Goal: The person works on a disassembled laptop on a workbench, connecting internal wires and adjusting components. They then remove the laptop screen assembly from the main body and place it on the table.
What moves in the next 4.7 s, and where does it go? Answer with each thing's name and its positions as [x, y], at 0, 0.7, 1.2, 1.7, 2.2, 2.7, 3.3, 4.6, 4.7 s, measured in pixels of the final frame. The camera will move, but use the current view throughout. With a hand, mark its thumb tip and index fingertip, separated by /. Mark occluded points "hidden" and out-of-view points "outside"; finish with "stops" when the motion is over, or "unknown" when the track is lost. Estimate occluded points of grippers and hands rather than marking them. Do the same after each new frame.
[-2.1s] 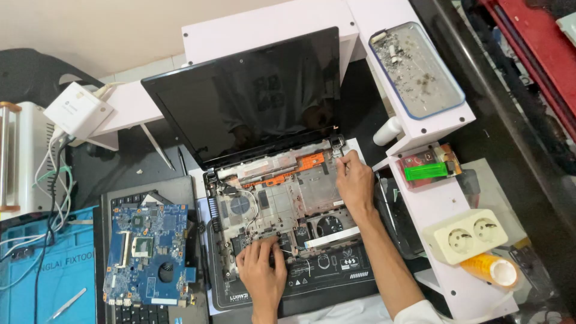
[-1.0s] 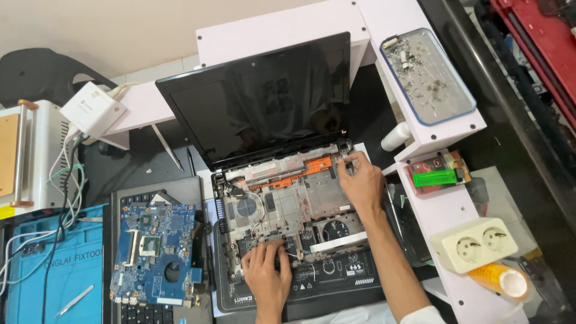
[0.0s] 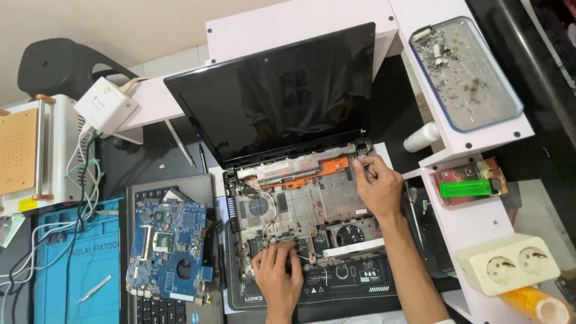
thin black wire: [364, 163] [352, 187] [345, 199] stops
left hand: [293, 250]/[292, 245] [267, 263]/[267, 254] [265, 264]/[264, 257] [264, 263]/[263, 256] [264, 263]/[264, 256] [264, 262]/[263, 254] [260, 255]/[259, 248] [263, 233]/[262, 230] [262, 233]/[262, 231]
right hand: [357, 162]/[363, 165] [317, 219]/[322, 214] [293, 256]/[294, 251] [274, 238]/[264, 231] [279, 233]/[271, 229] [270, 225]/[268, 224] [268, 233]/[263, 227] [278, 217]/[270, 212] [281, 213]/[274, 208]

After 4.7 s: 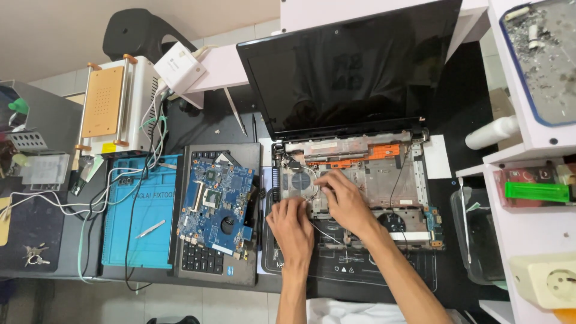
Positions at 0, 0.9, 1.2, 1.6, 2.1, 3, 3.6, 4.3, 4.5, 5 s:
thin white wire: [316, 184] [316, 186] [316, 186] [317, 186] [315, 186] [321, 189] [333, 182] [334, 160] [315, 169] [301, 192]
left hand: [303, 204]/[303, 202] [312, 213]/[315, 207] [309, 214]/[312, 208] [307, 204]/[307, 203] [303, 196]/[304, 198] [331, 208]/[330, 207] [335, 215]/[334, 214] [317, 186]/[314, 169] [314, 182]/[311, 171] [293, 170]/[290, 165]
right hand: [324, 189]/[318, 182] [323, 194]/[318, 188] [323, 194]/[318, 188] [323, 194]/[318, 189] [323, 195]/[319, 188] [324, 184]/[319, 192] [327, 166]/[321, 173] [338, 159]/[332, 166] [322, 173]/[319, 183] [308, 202]/[311, 207]

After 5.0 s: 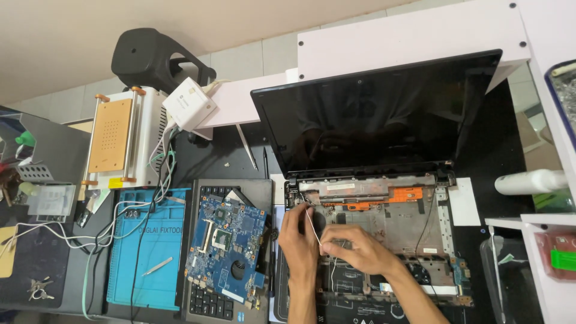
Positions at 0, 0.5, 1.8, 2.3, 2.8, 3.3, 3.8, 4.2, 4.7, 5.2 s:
thin white wire: [317, 236] [317, 241] [270, 208] [245, 164] [248, 164] [255, 198] [257, 246] [273, 262] [345, 259] [345, 259]
left hand: [307, 211]/[305, 205] [310, 209]/[308, 201] [270, 184]/[270, 174] [225, 176]/[235, 164] [241, 174]/[235, 162] [248, 194]/[248, 192] [249, 250]/[249, 241] [276, 278]/[268, 276] [273, 276]/[264, 269] [277, 276]/[266, 276]
right hand: [325, 249]/[327, 253] [323, 248]/[326, 253] [310, 210]/[313, 193] [300, 189]/[303, 193] [305, 193]/[300, 192] [457, 170]/[479, 152] [454, 145]/[456, 144] [455, 146]/[454, 147] [458, 145]/[458, 144] [457, 152]/[455, 144]

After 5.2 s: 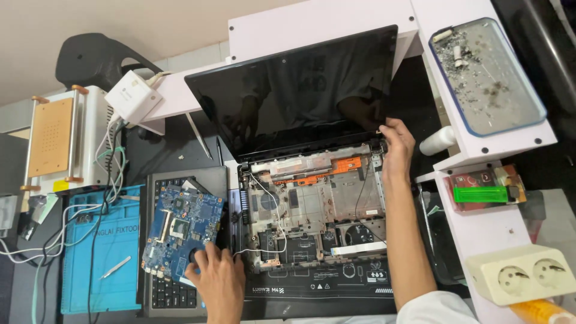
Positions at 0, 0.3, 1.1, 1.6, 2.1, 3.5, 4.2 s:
black-handled screwdriver: [232, 236] [232, 236] [231, 234] [230, 237] [248, 217] hidden hidden
left hand: [238, 259]/[227, 260] [231, 272]/[229, 266] [236, 262]/[234, 253] [226, 261]/[214, 248] [237, 232]/[233, 222] [361, 142]/[365, 134] [375, 145]/[379, 137]
right hand: [383, 127]/[382, 121] [375, 129]/[382, 119] [377, 128]/[385, 118] [378, 123]/[380, 113] [383, 115]/[382, 110] [385, 119]/[386, 116] [385, 120]/[385, 116]

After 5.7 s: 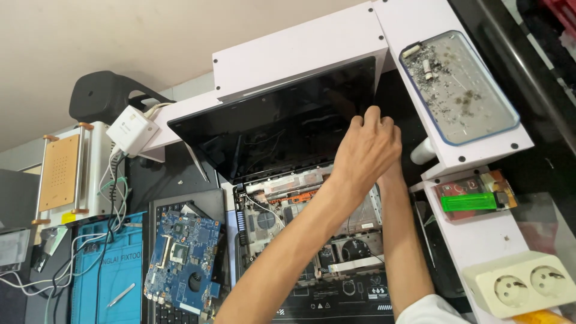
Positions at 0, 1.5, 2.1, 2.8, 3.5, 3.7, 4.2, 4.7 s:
black laptop screen assembly: [281, 124] [275, 124] [271, 124] [274, 124] [270, 124] [269, 124] [270, 120] [274, 119]
left hand: [383, 143]/[380, 139] [384, 141]/[383, 140] [385, 142]/[384, 139] [378, 140]/[376, 138] [365, 145]/[363, 138] [361, 143]/[360, 137] [361, 145]/[368, 129] [349, 145]/[351, 137]
right hand: [363, 134]/[366, 125] [374, 128]/[371, 124] [368, 133]/[368, 129] stops

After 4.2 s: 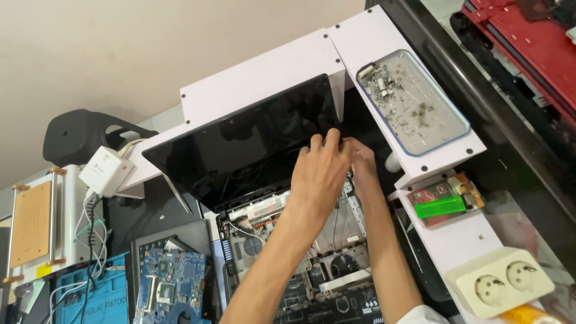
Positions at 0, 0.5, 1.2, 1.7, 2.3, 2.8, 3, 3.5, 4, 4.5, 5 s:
left hand: [333, 165]/[338, 149] [322, 166]/[324, 158] [273, 196]/[274, 195] [273, 194]/[275, 194] [277, 194]/[278, 194] [276, 195]/[277, 195] [273, 196]/[273, 193] [295, 179]/[306, 170] [322, 171]/[326, 162] [325, 171]/[329, 164] [329, 173]/[332, 166]
right hand: [346, 148]/[338, 143] [342, 149]/[336, 143] [354, 159]/[348, 156] [333, 163]/[330, 163] [318, 176]/[314, 159] [335, 169]/[329, 143] [366, 150]/[361, 141] [346, 146]/[339, 141] [342, 147]/[336, 141] stops

